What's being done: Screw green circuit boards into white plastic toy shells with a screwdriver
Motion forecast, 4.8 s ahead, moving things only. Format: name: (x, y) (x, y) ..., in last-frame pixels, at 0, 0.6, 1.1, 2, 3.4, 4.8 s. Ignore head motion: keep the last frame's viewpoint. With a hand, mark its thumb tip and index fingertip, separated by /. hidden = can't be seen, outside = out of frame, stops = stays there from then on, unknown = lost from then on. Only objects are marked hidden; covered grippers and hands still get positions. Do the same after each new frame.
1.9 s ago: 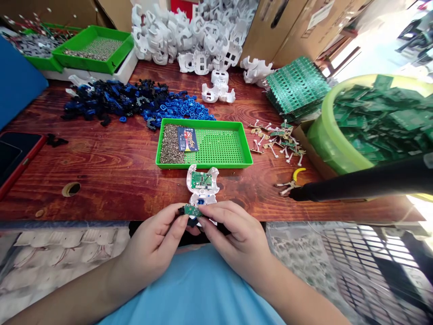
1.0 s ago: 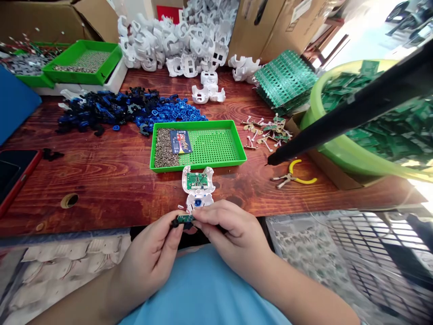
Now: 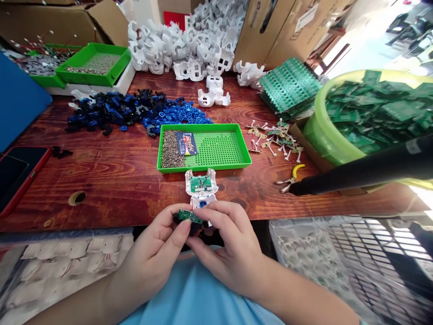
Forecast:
small green circuit board: (189, 217) (184, 220) (188, 210) (204, 208) (191, 213) (188, 210)
white plastic toy shell with circuit board: (202, 190) (202, 190) (202, 190) (205, 192) (192, 195) (191, 193)
left hand: (189, 219)/(196, 209) (183, 226)/(195, 202) (189, 214)/(198, 195) (202, 213)/(200, 203) (191, 220)/(195, 199) (187, 213)/(194, 196)
right hand: (194, 237)/(196, 212) (192, 239)/(192, 216) (197, 227)/(193, 205) (212, 219)/(207, 208) (203, 217)/(200, 214) (194, 211)/(200, 212)

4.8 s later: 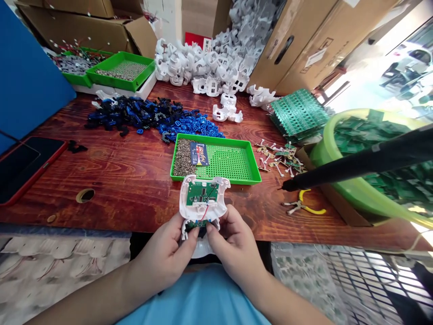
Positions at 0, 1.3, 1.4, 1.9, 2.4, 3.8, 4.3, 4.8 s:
small green circuit board: (201, 224) (188, 239) (190, 238) (191, 233) (146, 184) (160, 127) (152, 127) (157, 129)
white plastic toy shell with circuit board: (202, 206) (191, 219) (191, 219) (191, 215) (138, 173) (151, 122) (143, 121) (147, 123)
dark blue printed card: (199, 154) (199, 154) (199, 154) (199, 154) (198, 155) (205, 148) (184, 152) (221, 162)
left hand: (200, 227)/(206, 209) (189, 237)/(197, 210) (191, 241)/(199, 212) (194, 235)/(196, 214) (152, 178)/(151, 172) (158, 118)/(157, 114) (148, 115)/(148, 112) (152, 117)/(153, 115)
right hand: (208, 226)/(213, 228) (198, 244)/(202, 236) (199, 243)/(203, 235) (200, 242)/(200, 236) (201, 153)/(211, 149) (204, 143)/(211, 147) (186, 153)/(193, 137) (221, 157)/(228, 145)

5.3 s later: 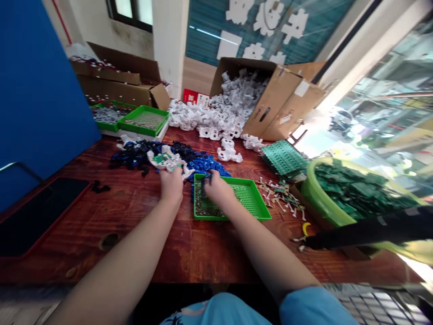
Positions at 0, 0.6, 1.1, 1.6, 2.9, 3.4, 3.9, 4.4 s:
small green circuit board: (177, 167) (180, 167) (190, 172) (179, 169) (184, 173) stops
white plastic toy shell with circuit board: (170, 162) (173, 163) (185, 166) (173, 164) (176, 166) stops
dark blue printed card: (205, 186) (216, 194) (208, 195) (200, 196) (231, 201) (244, 183) (250, 201) (242, 201)
left hand: (175, 159)/(172, 157) (183, 159)/(183, 158) (189, 163)/(186, 159) (180, 160)/(178, 155) (186, 166)/(181, 160) (192, 168)/(187, 161) (190, 169)/(184, 162) (192, 172)/(188, 165)
right hand: (204, 183)/(209, 177) (220, 190)/(225, 179) unknown

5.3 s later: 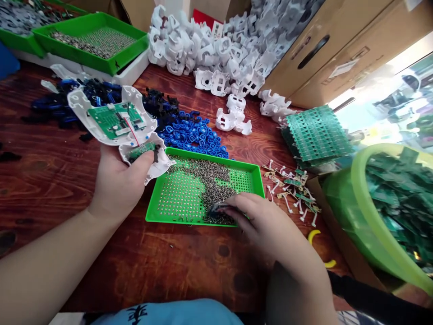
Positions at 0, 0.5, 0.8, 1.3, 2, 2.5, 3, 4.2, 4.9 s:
small green circuit board: (144, 152) (148, 155) (155, 160) (160, 160) (157, 156) stops
white plastic toy shell with circuit board: (125, 131) (130, 132) (140, 137) (144, 136) (142, 134) (143, 132) (138, 131) (139, 132) (142, 134)
dark blue printed card: (219, 210) (219, 190) (218, 211) (221, 184) (249, 178) (199, 192) (251, 184) (220, 188) (221, 190)
left hand: (154, 152)/(147, 133) (158, 157)/(156, 141) (166, 161)/(162, 137) (169, 162)/(170, 147) (166, 157)/(159, 134) (165, 157)/(154, 134) (163, 156)/(157, 137) (164, 156)/(156, 134) (166, 158)/(160, 135)
right hand: (228, 210)/(222, 208) (232, 196)/(224, 194) (228, 211)/(219, 210) (231, 192)/(222, 186) (248, 182)/(249, 174) (201, 197)/(202, 183) (252, 190)/(256, 181) (219, 195)/(219, 175) (223, 197)/(223, 174)

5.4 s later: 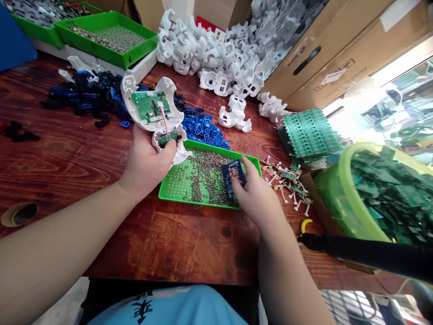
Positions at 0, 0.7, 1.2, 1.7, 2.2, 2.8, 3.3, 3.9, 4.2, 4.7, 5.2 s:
small green circuit board: (168, 138) (169, 140) (168, 132) (172, 132) (168, 130) (162, 127) (157, 123) (162, 128) stops
white plastic toy shell with circuit board: (156, 116) (159, 119) (159, 114) (163, 115) (158, 113) (150, 110) (144, 106) (151, 110) (150, 109) (152, 112) (149, 111)
dark blue printed card: (233, 178) (227, 190) (223, 148) (231, 193) (216, 159) (218, 177) (214, 153) (250, 198) (241, 165) (231, 192) (223, 162)
left hand: (176, 141)/(169, 115) (178, 142)/(170, 121) (172, 126)/(166, 110) (174, 126)/(169, 112) (171, 122)/(165, 108) (167, 119)/(161, 104) (161, 114)/(154, 100) (167, 117)/(162, 104) (167, 118)/(162, 105) (170, 120)/(165, 106) (167, 121)/(161, 107)
right hand: (234, 178)/(241, 158) (234, 192)/(228, 191) (224, 156)/(227, 151) (232, 195)/(235, 190) (217, 166)/(219, 159) (217, 177)/(222, 173) (214, 161)/(216, 154) (248, 198)/(251, 195) (242, 170)/(245, 165) (238, 196)/(239, 192) (227, 170)/(228, 164)

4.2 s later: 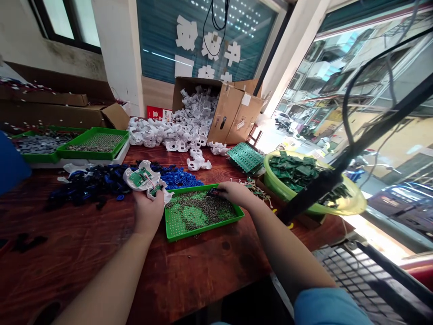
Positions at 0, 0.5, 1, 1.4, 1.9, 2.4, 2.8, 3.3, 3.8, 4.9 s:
dark blue printed card: (215, 193) (216, 214) (202, 196) (205, 217) (222, 201) (207, 201) (217, 198) (207, 197) (200, 197) (207, 196)
right hand: (217, 196)/(217, 192) (221, 214)/(221, 212) (207, 200)/(206, 196) (208, 214)/(209, 215) (220, 205)/(222, 201) (206, 199)/(210, 195) (213, 200)/(217, 195) (206, 195)/(210, 191) (197, 201)/(200, 196) (205, 195)/(209, 191)

